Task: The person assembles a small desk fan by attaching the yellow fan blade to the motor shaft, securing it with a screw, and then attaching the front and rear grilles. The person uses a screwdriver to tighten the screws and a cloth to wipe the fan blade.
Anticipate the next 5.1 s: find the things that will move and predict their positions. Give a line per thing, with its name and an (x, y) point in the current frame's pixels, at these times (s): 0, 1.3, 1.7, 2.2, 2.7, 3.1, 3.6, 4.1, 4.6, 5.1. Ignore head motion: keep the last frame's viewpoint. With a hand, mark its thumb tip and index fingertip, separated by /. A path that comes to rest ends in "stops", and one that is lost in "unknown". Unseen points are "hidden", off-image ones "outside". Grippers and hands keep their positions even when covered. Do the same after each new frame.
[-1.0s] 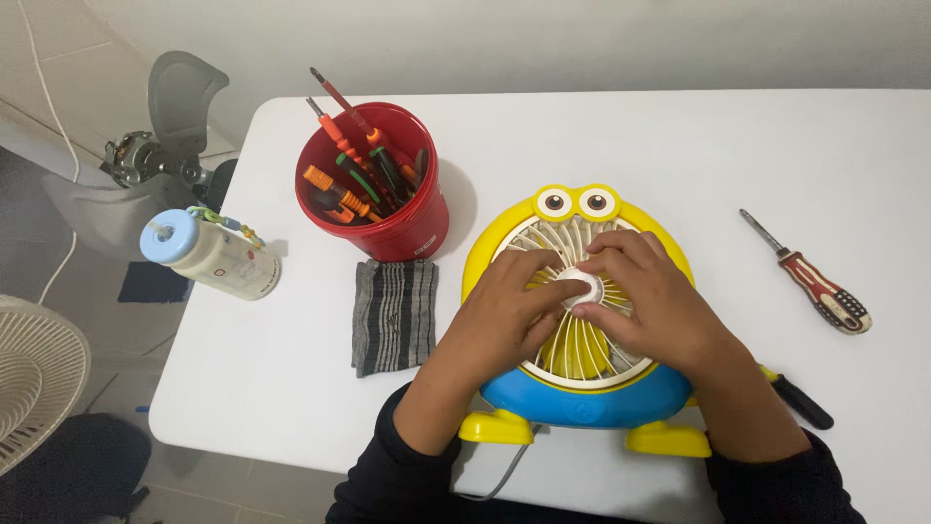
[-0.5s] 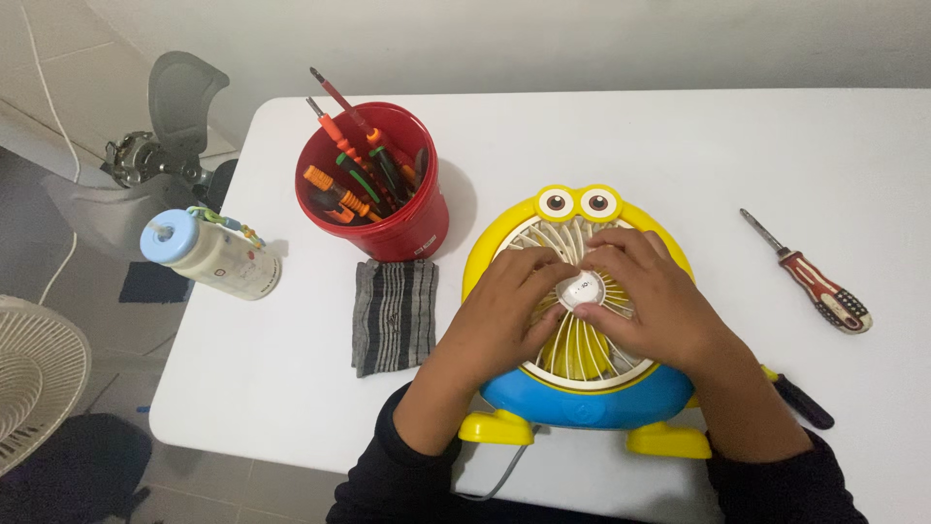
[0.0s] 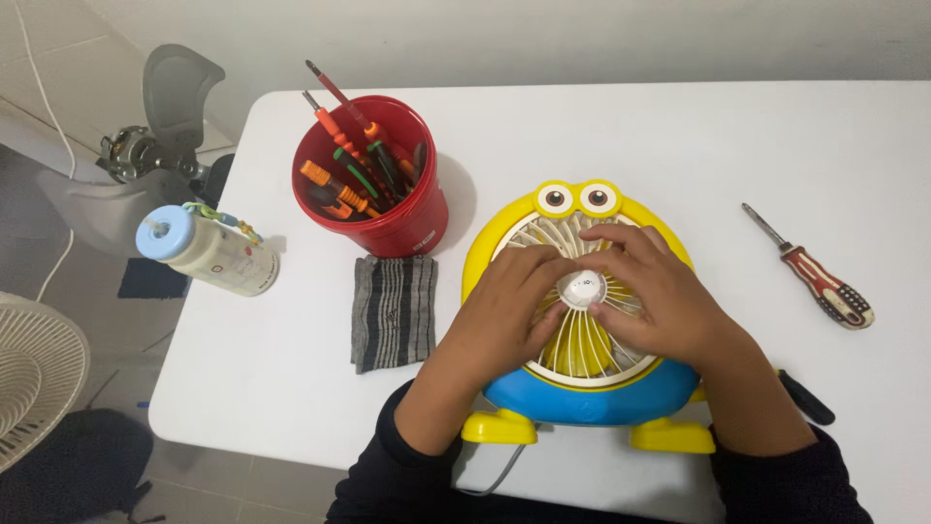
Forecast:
left hand: (561, 314)/(575, 261) (568, 305)/(553, 268) (567, 307)/(556, 275) (565, 306)/(557, 279) (564, 303)/(557, 275) (567, 308)/(557, 276) (564, 307)/(558, 278) (565, 309)/(557, 275) (475, 355)/(444, 302) (457, 358)/(458, 331)
right hand: (591, 310)/(582, 265) (594, 305)/(583, 265) (592, 308)/(585, 262) (588, 310)/(585, 266) (591, 307)/(582, 264) (586, 309)/(589, 270) (580, 308)/(593, 271) (583, 307)/(593, 266) (676, 313)/(686, 262) (708, 393)/(661, 378)

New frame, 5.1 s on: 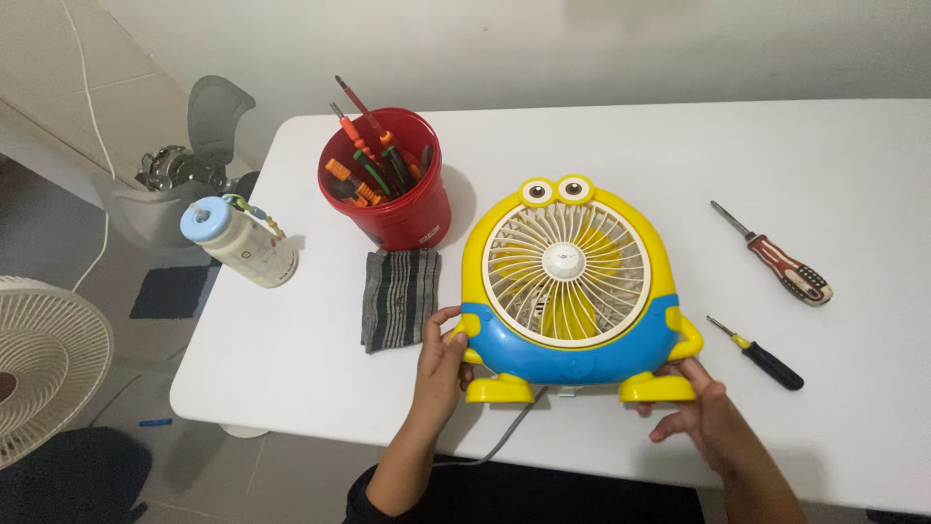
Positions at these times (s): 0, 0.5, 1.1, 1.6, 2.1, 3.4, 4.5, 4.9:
yellow and blue cartoon desk fan: (566, 284) (572, 281) (618, 255) (638, 252) (598, 246) (576, 271) stops
left hand: (463, 334)/(463, 313) (479, 348)/(476, 325) (582, 491)/(581, 407) outside/(654, 429) (651, 522)/(649, 478) (560, 470)/(553, 407) (394, 315)/(402, 296) (401, 315)/(400, 295)
right hand: (693, 366)/(652, 360) (679, 356)/(685, 342) (735, 321)/(735, 310) (691, 310)/(746, 300) (531, 344)/(552, 305) (616, 401)/(620, 380) (634, 415)/(639, 413) (636, 412)/(640, 412)

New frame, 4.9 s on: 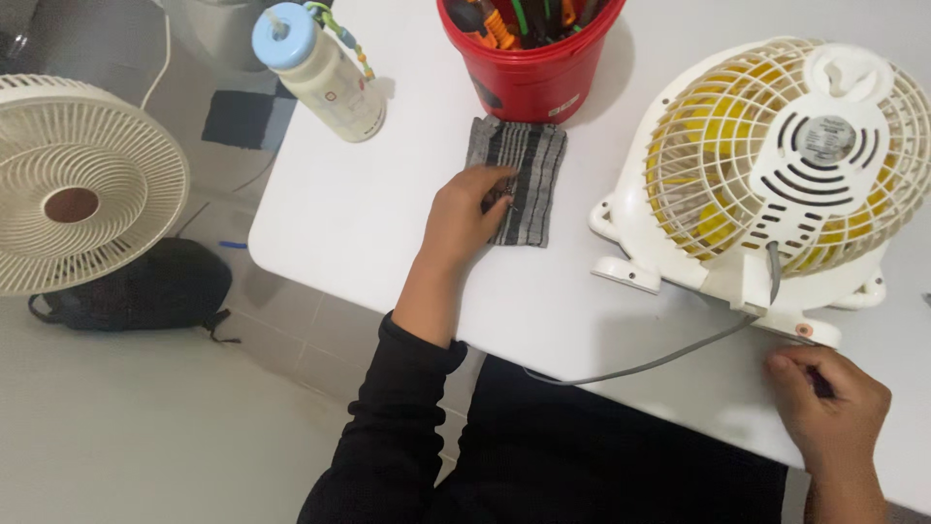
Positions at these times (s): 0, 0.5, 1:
left hand: (510, 201)/(513, 174) (512, 196)/(516, 175) (518, 186)/(503, 155)

